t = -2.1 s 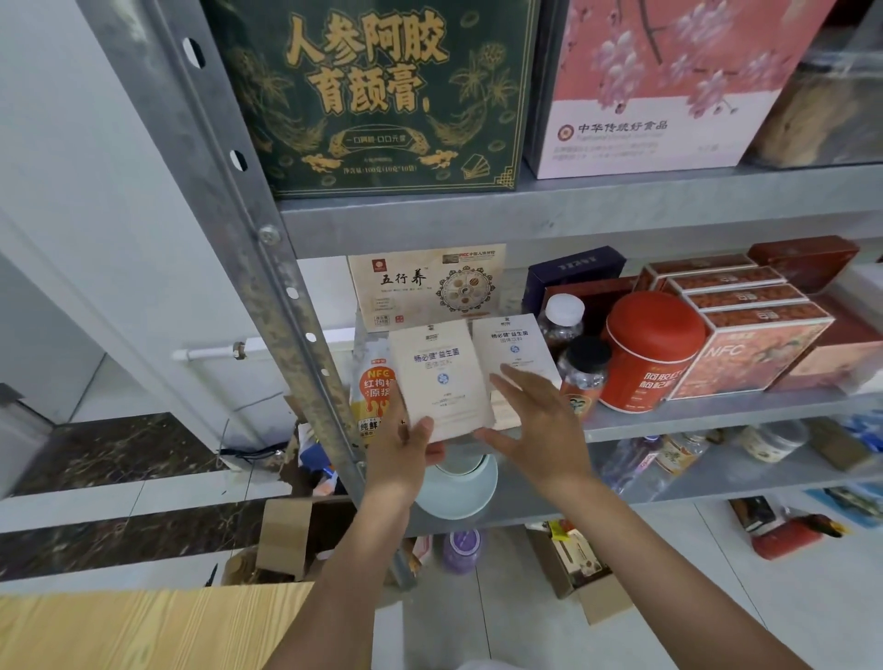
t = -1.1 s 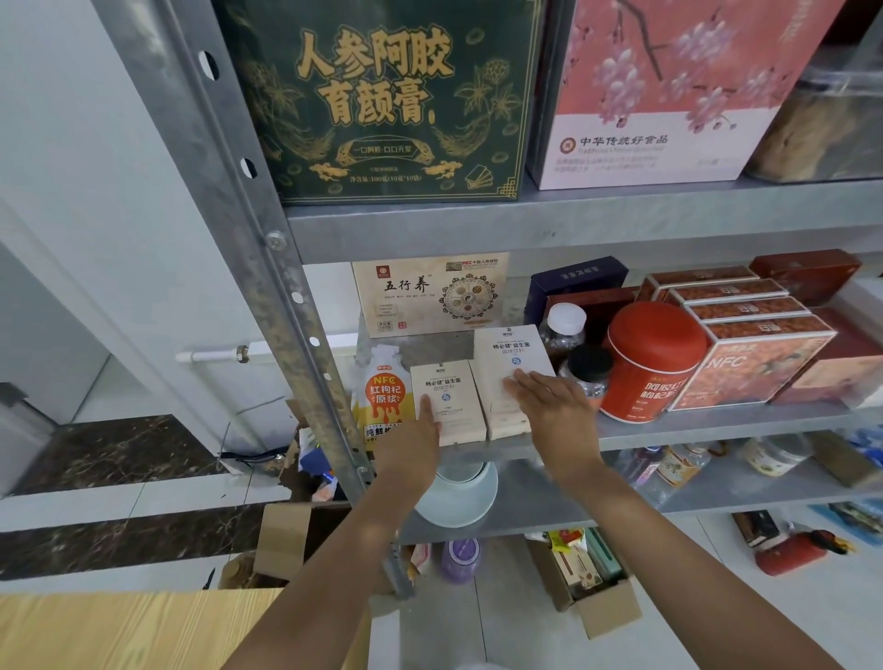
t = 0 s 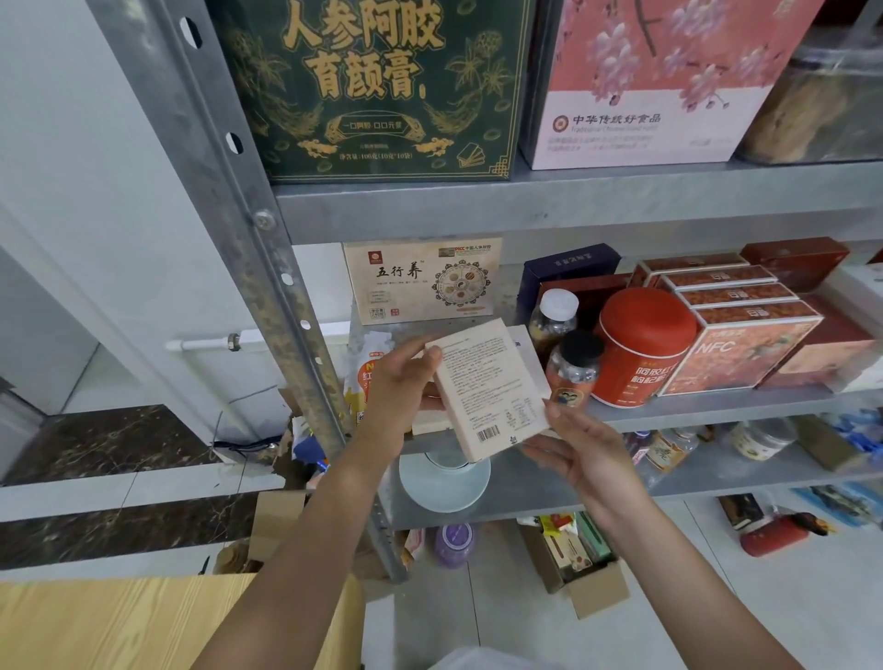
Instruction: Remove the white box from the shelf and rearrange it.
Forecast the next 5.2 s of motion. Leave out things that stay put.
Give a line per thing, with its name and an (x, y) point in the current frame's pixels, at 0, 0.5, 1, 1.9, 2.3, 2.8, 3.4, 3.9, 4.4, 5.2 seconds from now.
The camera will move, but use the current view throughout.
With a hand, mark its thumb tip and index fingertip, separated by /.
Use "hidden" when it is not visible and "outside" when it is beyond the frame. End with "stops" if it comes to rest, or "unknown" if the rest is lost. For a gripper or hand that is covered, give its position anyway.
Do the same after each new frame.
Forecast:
small white box: (488, 388) (478, 387) (479, 384) (474, 379) (482, 362) (435, 378) (438, 385) (419, 416) stops
small white box: (530, 359) (530, 359) (530, 359) (530, 359) (530, 359) (530, 359) (507, 373) (464, 391) (464, 387) (472, 380)
left hand: (435, 349)/(450, 343) (426, 345)/(442, 331) (433, 338)/(444, 322) (451, 336)/(473, 333) (466, 395)/(462, 385) (420, 404)/(422, 396) (418, 395)/(400, 364) (421, 350)/(431, 342) (438, 342)/(440, 334) (426, 348)/(437, 334)
right hand: (547, 409)/(530, 401) (523, 434)/(511, 408) (519, 436)/(511, 410) (515, 422)/(491, 394) (505, 400)/(495, 389) (509, 408)/(517, 370) (525, 429)/(521, 398) (492, 443)/(493, 405) (507, 418)/(505, 423) (516, 410)/(502, 398)

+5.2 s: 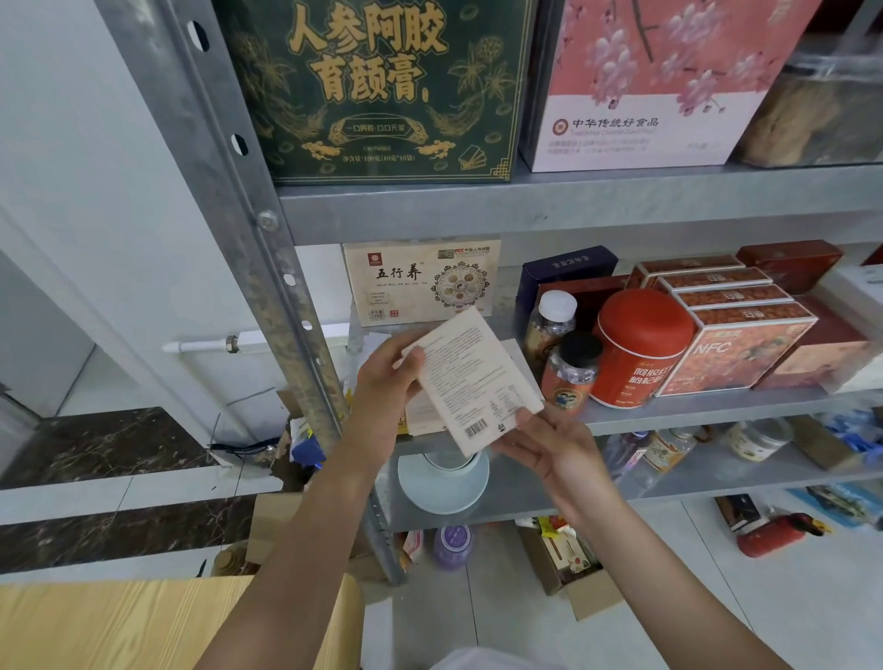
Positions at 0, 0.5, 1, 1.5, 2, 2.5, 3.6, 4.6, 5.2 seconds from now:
small white box: hidden hidden hidden hidden hidden hidden hidden (461, 422) (486, 416)
small white box: (421, 413) hidden hidden hidden hidden hidden hidden (461, 414) (486, 407)
small white box: (473, 380) (468, 377) (451, 382) (444, 381) (439, 379) (439, 379) (439, 379) (461, 406) (486, 398)
small white box: (521, 370) (521, 370) (521, 370) (521, 370) (516, 400) (565, 367) (473, 378) (454, 359) (484, 356)
left hand: (426, 349)/(437, 335) (436, 356)/(443, 341) (438, 375)/(421, 349) (427, 368)/(400, 341) (419, 368)/(395, 338) (478, 350)/(477, 329) (452, 364)/(423, 317) (441, 342)/(455, 356) (442, 337)/(461, 352)
right hand: (516, 410)/(502, 398) (475, 438)/(508, 371) (473, 425)/(488, 390) (504, 440)/(510, 397) (522, 457)/(524, 416) (600, 408)/(570, 388) (513, 401)/(504, 394) (459, 350)/(448, 362) (486, 342)/(484, 352)

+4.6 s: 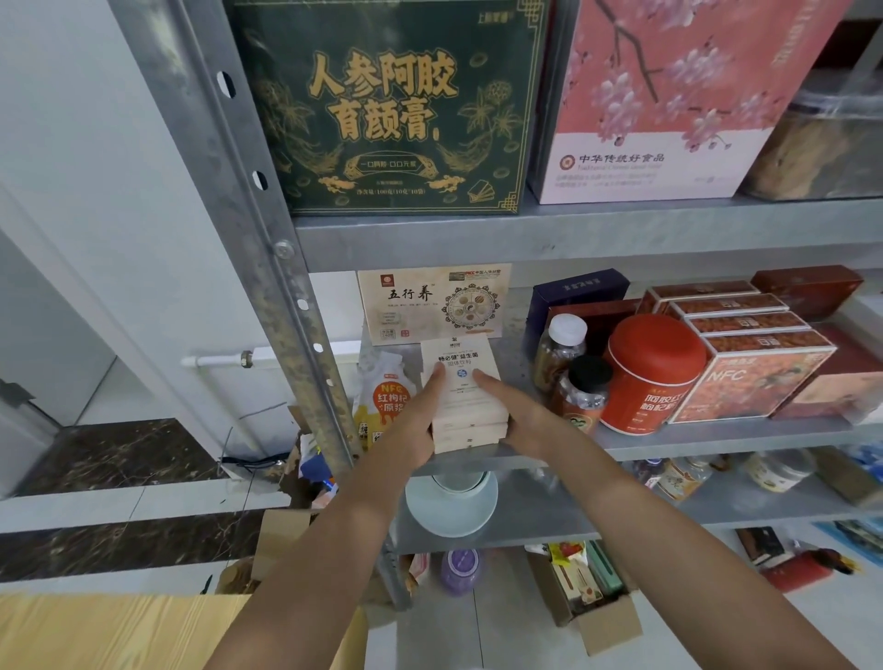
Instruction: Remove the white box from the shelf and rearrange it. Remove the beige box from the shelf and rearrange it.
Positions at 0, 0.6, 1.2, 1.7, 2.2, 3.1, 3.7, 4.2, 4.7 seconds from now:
small white box: (469, 445) (495, 439) (492, 439) (492, 439) (492, 439) hidden hidden hidden hidden
small white box: (469, 437) (495, 430) (494, 429) (494, 429) (494, 429) hidden hidden hidden hidden
small white box: (469, 428) (494, 420) (495, 419) (495, 419) (495, 419) hidden hidden hidden hidden
small white box: (462, 383) (491, 378) stops
large beige box with Chinese lettering: (435, 303) (435, 303) (435, 303) (431, 309) (478, 318) (558, 428) (576, 448) (628, 465) (668, 562)
left hand: (450, 363)/(464, 378) (452, 359)/(470, 374) (435, 409)/(406, 370) (427, 401)/(395, 365) (425, 356)/(381, 304) (426, 355)/(424, 349) (485, 446)/(474, 415) (559, 455)/(499, 367) (579, 534)/(550, 437)
right hand: (468, 373)/(457, 384) (495, 365)/(493, 375) (454, 301)/(469, 245) (491, 302)/(484, 264) (576, 303)/(563, 278) (660, 393)/(632, 370) (663, 426)/(624, 429) (714, 455)/(673, 454) (775, 573)/(721, 564)

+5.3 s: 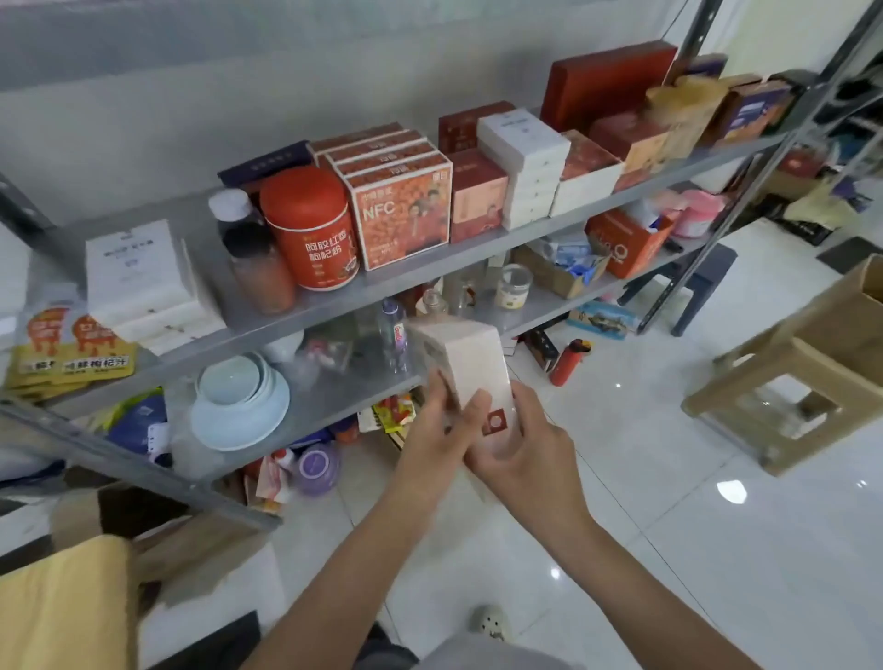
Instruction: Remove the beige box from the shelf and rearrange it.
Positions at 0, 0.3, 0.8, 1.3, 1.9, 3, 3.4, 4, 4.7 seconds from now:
large beige box with Chinese lettering: (469, 380) (543, 429) (522, 430) (472, 425) (466, 434) (395, 437) (255, 361) (53, 248) (37, 164)
left hand: (506, 387)/(470, 364) (528, 385)/(517, 385) (384, 380)/(476, 383) (319, 380)/(379, 401) (462, 408)/(453, 396) (323, 528)/(323, 419) (158, 480)/(39, 374) outside outside
right hand: (456, 428)/(490, 382) (544, 508)/(545, 421) (592, 514)/(587, 427) (593, 485)/(602, 365) (483, 480)/(507, 416) (484, 440)/(468, 315) (379, 382)/(373, 326) (202, 280)/(180, 201) (112, 151)/(160, 163)

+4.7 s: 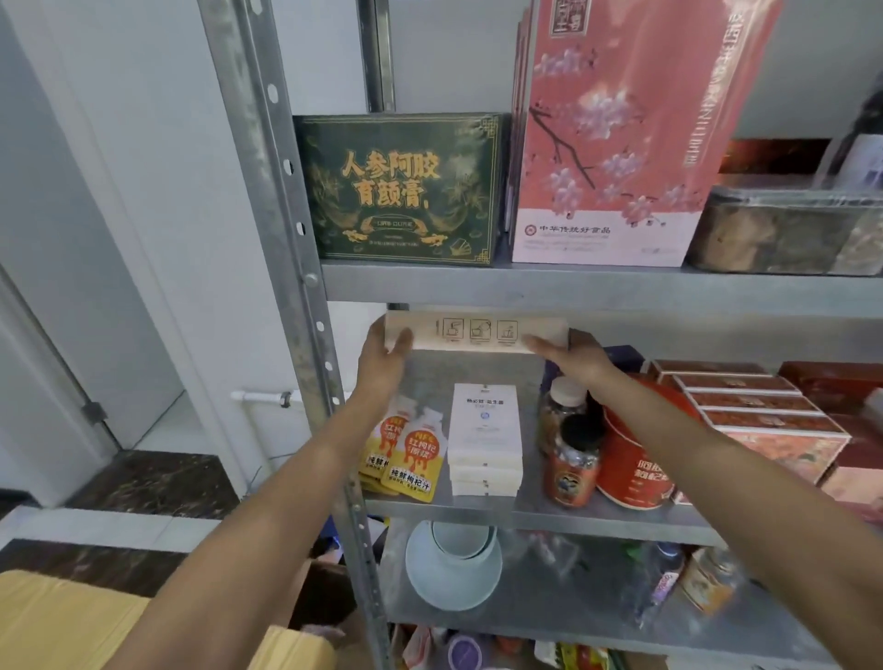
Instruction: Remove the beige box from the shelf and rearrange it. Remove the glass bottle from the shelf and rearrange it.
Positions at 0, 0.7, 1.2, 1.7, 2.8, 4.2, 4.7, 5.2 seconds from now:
large beige box with Chinese lettering: (476, 333) (475, 359) stops
bottle with black cap and orange label: (574, 463) (574, 463) (574, 463) (574, 463) (630, 566) (630, 574) (628, 543) (593, 482)
left hand: (407, 328)/(400, 318) (437, 363)/(414, 330) (451, 365)/(416, 324) (504, 423)/(494, 391) (616, 510)/(677, 549) (606, 529)/(673, 576) (609, 549)/(591, 545) (602, 554)/(562, 501)
right hand: (521, 335)/(537, 346) (520, 362)/(526, 337) (530, 362)/(538, 329) (567, 417)/(575, 386) (602, 488)/(592, 510) (613, 504)/(597, 529) (597, 477)/(604, 469) (583, 507)/(586, 437)

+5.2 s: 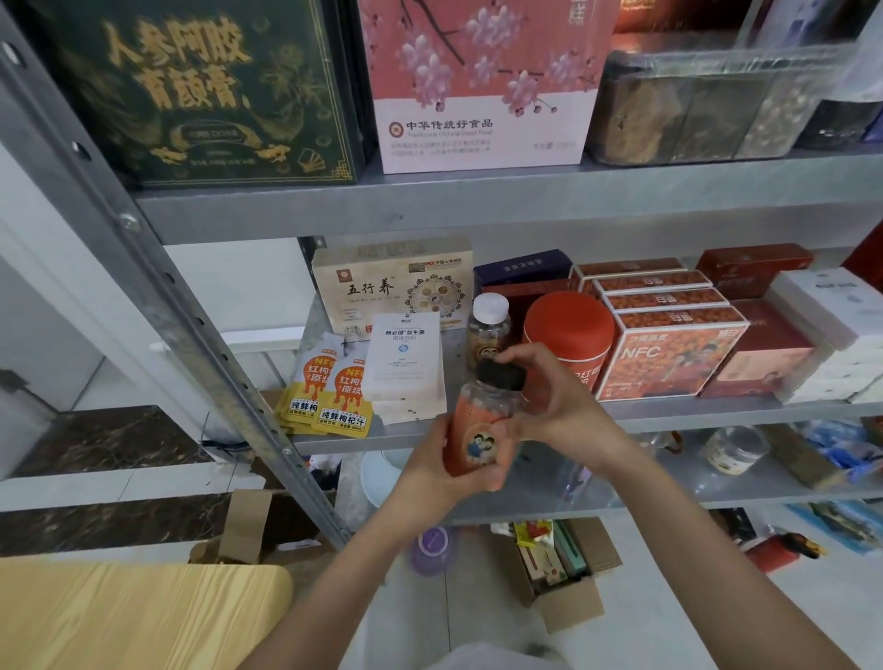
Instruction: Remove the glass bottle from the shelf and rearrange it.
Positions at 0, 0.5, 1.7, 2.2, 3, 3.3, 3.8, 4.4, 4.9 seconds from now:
bottle with black cap and orange label: (484, 419) (480, 378) (465, 380) stops
bottle with white cap and gold label: (487, 329) (487, 329) (484, 286) (537, 396) (512, 482) (521, 470) (511, 453) (497, 424) (482, 295)
left hand: (510, 472)/(478, 425) (434, 366)/(416, 323) (445, 393)/(427, 330) (522, 441)/(494, 355) (480, 440)/(558, 546) (496, 451)/(498, 468) (488, 437)/(563, 485) (510, 481)/(489, 414) (437, 400)/(414, 330)
right hand: (492, 432)/(495, 362) (486, 394)/(463, 344) (507, 299)/(504, 260) (561, 367)/(586, 359) (517, 416)/(478, 453) (516, 409)/(541, 420) (525, 392)/(524, 391) (499, 433)/(499, 356) (472, 315)/(492, 264)

